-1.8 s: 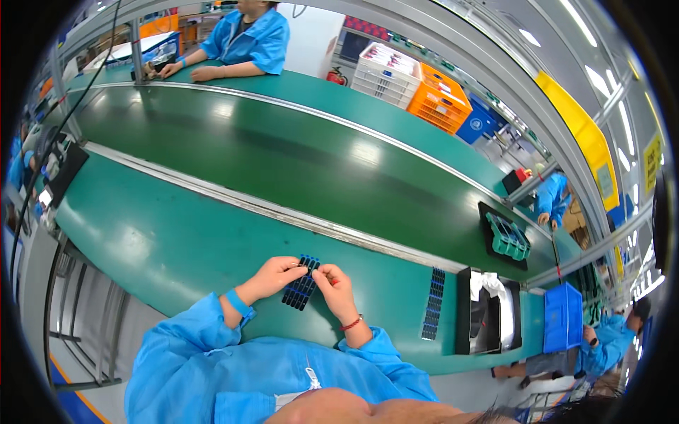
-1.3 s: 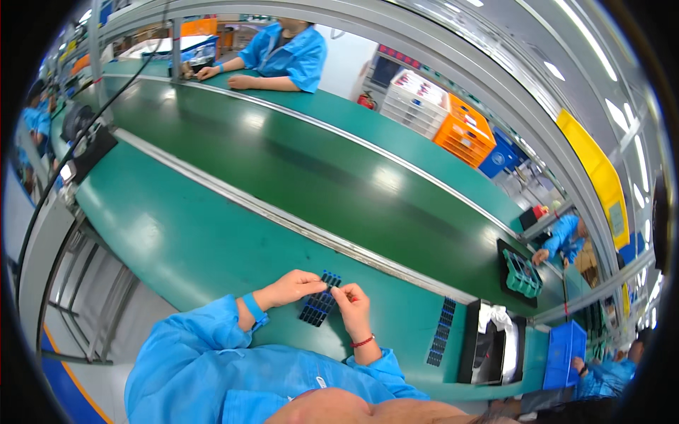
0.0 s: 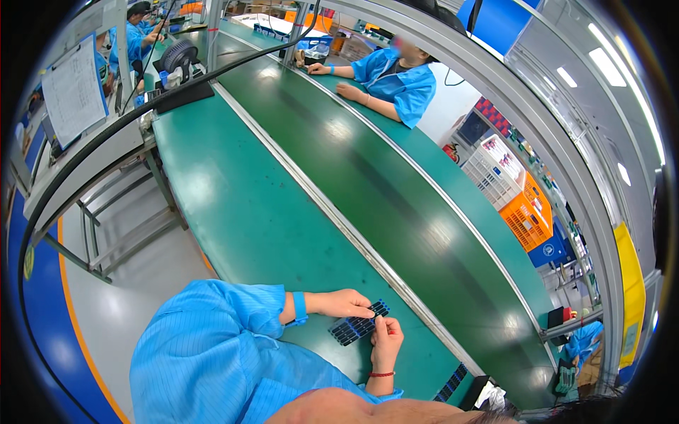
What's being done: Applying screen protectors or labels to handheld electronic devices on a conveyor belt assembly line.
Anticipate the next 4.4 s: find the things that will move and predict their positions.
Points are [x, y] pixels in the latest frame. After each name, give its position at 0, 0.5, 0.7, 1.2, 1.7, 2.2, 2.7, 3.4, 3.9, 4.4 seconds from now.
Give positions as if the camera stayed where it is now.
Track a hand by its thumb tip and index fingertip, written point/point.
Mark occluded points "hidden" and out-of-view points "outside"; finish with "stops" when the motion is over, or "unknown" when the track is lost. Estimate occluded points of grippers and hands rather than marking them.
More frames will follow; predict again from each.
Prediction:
left hand: [372, 315]/[360, 319] [371, 316]/[370, 318] [371, 316]/[369, 318] [373, 313]/[360, 318] [373, 317]/[360, 319] [364, 315]/[351, 316] [364, 312]/[358, 315] stops

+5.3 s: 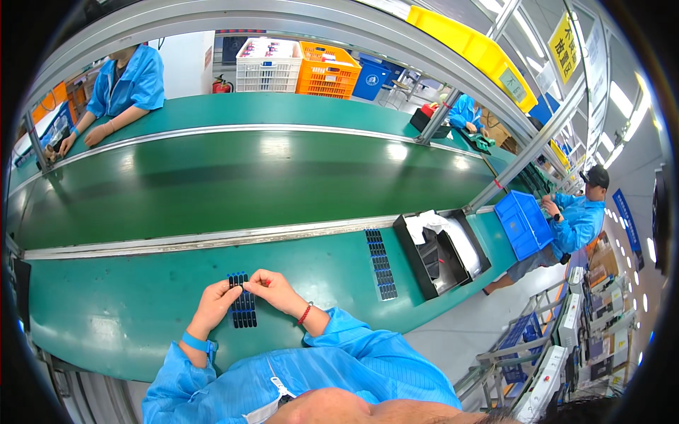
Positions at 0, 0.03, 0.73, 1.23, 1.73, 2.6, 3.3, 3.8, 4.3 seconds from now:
right hand: [246, 285]/[249, 287] [246, 285]/[249, 287] [255, 281]/[259, 283] stops

